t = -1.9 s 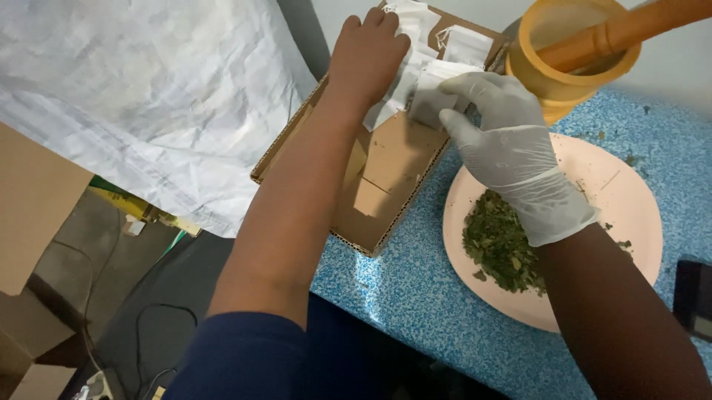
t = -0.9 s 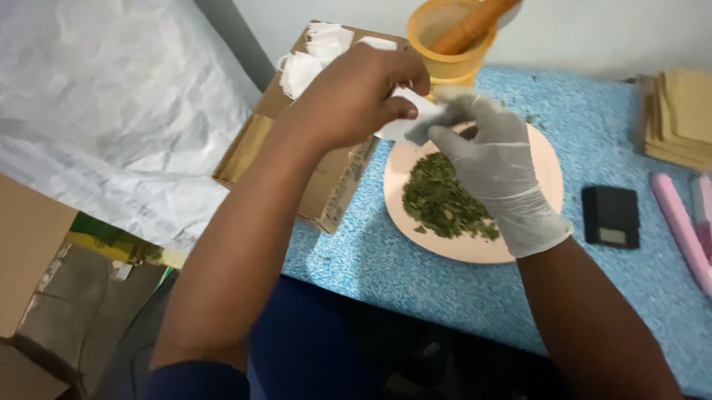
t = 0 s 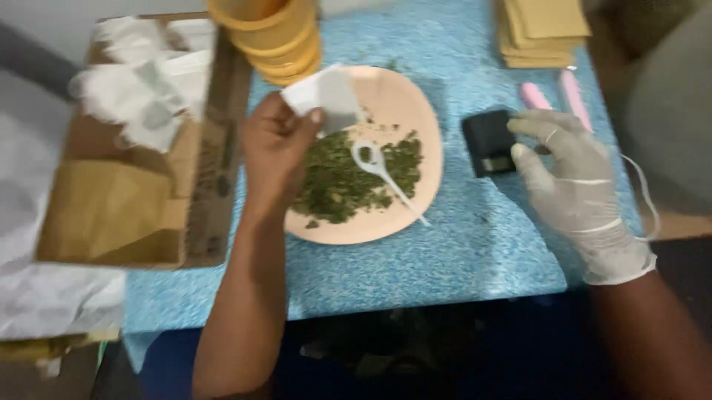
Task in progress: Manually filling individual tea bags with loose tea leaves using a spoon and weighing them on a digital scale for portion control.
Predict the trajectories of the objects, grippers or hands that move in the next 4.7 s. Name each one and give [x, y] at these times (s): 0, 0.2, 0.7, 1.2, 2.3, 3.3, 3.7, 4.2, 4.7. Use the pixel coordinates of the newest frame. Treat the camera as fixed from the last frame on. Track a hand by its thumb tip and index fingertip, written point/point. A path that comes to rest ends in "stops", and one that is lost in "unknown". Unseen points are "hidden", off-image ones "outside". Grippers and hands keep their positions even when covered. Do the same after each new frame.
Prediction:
white drawstring tea bag: [326, 99] [327, 113] [323, 123] [337, 131] [408, 193] [420, 211] [437, 192] [422, 176] [425, 167]
left hand: [319, 110]/[310, 94] [323, 121]/[308, 132] [317, 131]/[307, 125] [335, 140]/[326, 132] [402, 188]/[394, 168] [427, 202]/[419, 201] [411, 205]/[442, 184] [404, 173]/[403, 165] [410, 175]/[400, 145]
right hand: [520, 147]/[510, 127] [543, 163]/[536, 142] [524, 171]/[520, 153] [535, 165]/[535, 140] [478, 185]/[464, 158] [434, 212]/[444, 157] [451, 189]/[453, 172] [442, 193]/[451, 158] [448, 184]/[456, 148]

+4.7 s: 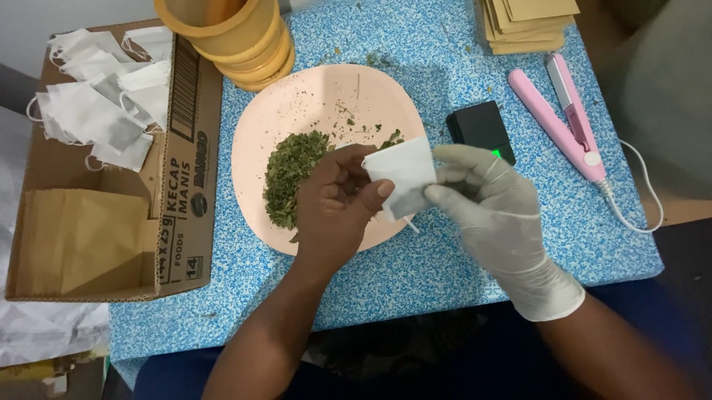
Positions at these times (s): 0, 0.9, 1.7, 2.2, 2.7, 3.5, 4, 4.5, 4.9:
white drawstring tea bag: [402, 176] [484, 108] [481, 119] stops
left hand: [386, 185]/[373, 153] [360, 169]/[351, 141] [356, 167]/[347, 140] [356, 168]/[346, 140] [356, 167]/[347, 141] [356, 168]/[346, 141] [356, 168]/[347, 141] [355, 167]/[345, 142] [347, 166]/[338, 139]
right hand: [427, 192]/[433, 152] [504, 122]/[516, 82] [564, 109]/[562, 88] [563, 111]/[564, 87] [563, 111]/[564, 89] [562, 113]/[564, 88] [561, 113]/[564, 88] [516, 74]/[511, 59] [484, 83]/[457, 72]

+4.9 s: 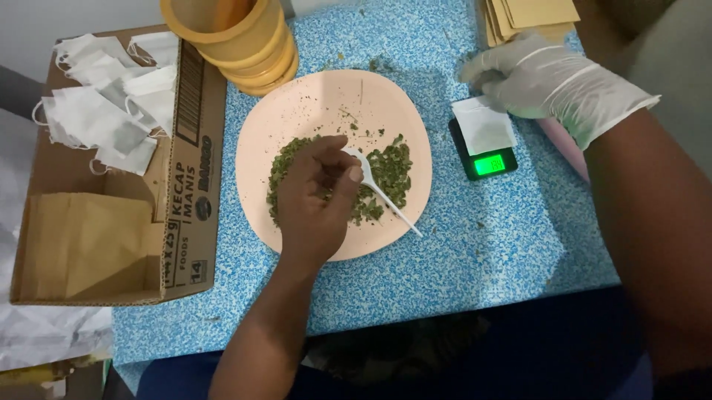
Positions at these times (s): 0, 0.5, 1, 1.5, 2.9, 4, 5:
white drawstring tea bag: [484, 124] [483, 127] [485, 126] [343, 164] [268, 162] [308, 168] [305, 149]
white plastic spoon: [375, 187] [375, 187] [375, 187] [375, 187] [353, 165] [363, 144] [364, 135]
left hand: [354, 169]/[345, 143] [354, 170]/[345, 144] [353, 170]/[344, 143] [337, 182]/[319, 126] [266, 156]/[263, 173] [312, 173]/[305, 133] [303, 175]/[286, 134]
right hand: [488, 88]/[461, 78] [481, 90]/[462, 81] [494, 94]/[459, 76] [376, 120]/[337, 87] [355, 155]/[385, 166] [351, 150]/[373, 141] [355, 134]/[363, 121]

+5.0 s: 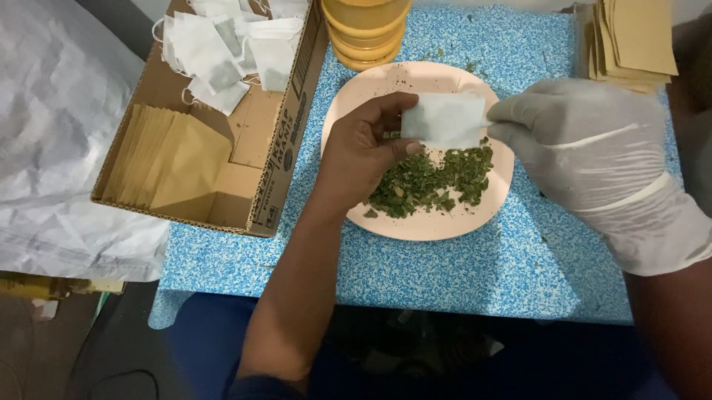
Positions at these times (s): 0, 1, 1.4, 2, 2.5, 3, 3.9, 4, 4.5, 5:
white drawstring tea bag: [443, 120] [442, 116] [440, 114] [435, 108] [415, 77] [404, 79] [453, 103] [457, 104] [441, 122] [431, 127]
white plastic spoon: [487, 123] [488, 125] [488, 119] [503, 113] [514, 109] [438, 151] [451, 159] stops
left hand: [419, 146]/[413, 104] [415, 141]/[409, 100] [414, 141]/[407, 99] [409, 136]/[399, 96] [394, 121]/[371, 81] [375, 104]/[366, 88] [428, 130]/[428, 103] [419, 122]/[421, 95] [380, 112]/[408, 118] [400, 113]/[365, 84]
right hand: [492, 118]/[497, 109] [493, 126]/[495, 120] [504, 123]/[503, 117] [526, 120]/[522, 109] [543, 118]/[536, 109] [455, 157]/[462, 153] [467, 112]/[456, 108] [472, 115]/[464, 121] [440, 120]/[444, 116] [443, 134]/[446, 127]

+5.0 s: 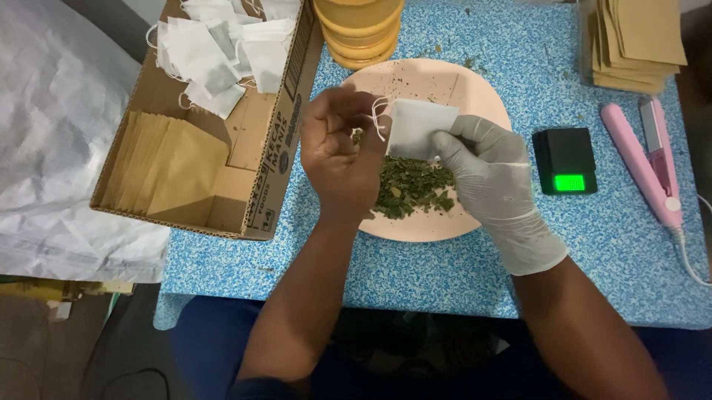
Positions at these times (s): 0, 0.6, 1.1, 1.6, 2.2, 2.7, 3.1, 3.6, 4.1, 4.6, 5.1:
white drawstring tea bag: [422, 128] [429, 125] [434, 122] [431, 126] [428, 115] [429, 117] [434, 114] [455, 102] [621, 111] [606, 123] [598, 124]
left hand: [387, 115]/[349, 87] [410, 117]/[417, 109] [401, 127]/[419, 107] [406, 121]/[413, 106] [433, 143]/[392, 76] [414, 128]/[397, 89] [419, 131]/[404, 88] [433, 136]/[408, 84] [429, 126]/[415, 86] [434, 129]/[422, 89] [440, 131]/[424, 93]
right hand: [436, 134]/[440, 127] [442, 133]/[442, 129] [445, 129]/[444, 124] [441, 130]/[440, 124] [435, 140]/[436, 126] [434, 134]/[439, 121] [438, 132]/[443, 118] [458, 127]/[471, 106] [632, 136]/[649, 107] [620, 148]/[636, 118] [610, 146]/[625, 123]

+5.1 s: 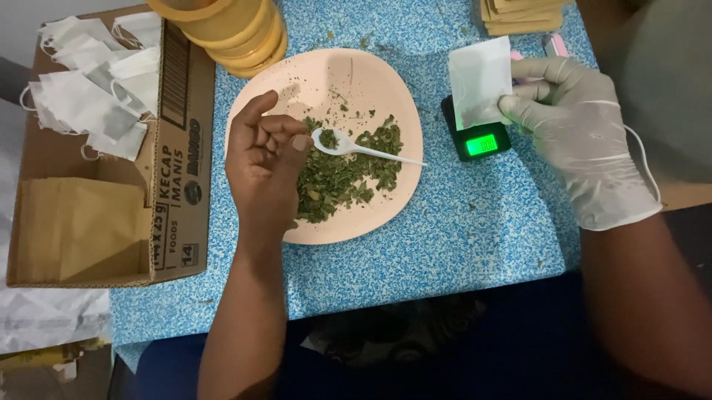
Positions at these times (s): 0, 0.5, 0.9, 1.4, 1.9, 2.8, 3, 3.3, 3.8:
white drawstring tea bag: [481, 82] [475, 100] stops
right hand: [498, 102]/[504, 75] [499, 93]/[504, 68] [556, 77]/[544, 72] [560, 76]/[548, 88] [563, 75]/[552, 84] [559, 76]/[552, 64] [557, 77]/[550, 64] [553, 78]/[543, 89] [507, 93]/[515, 77]

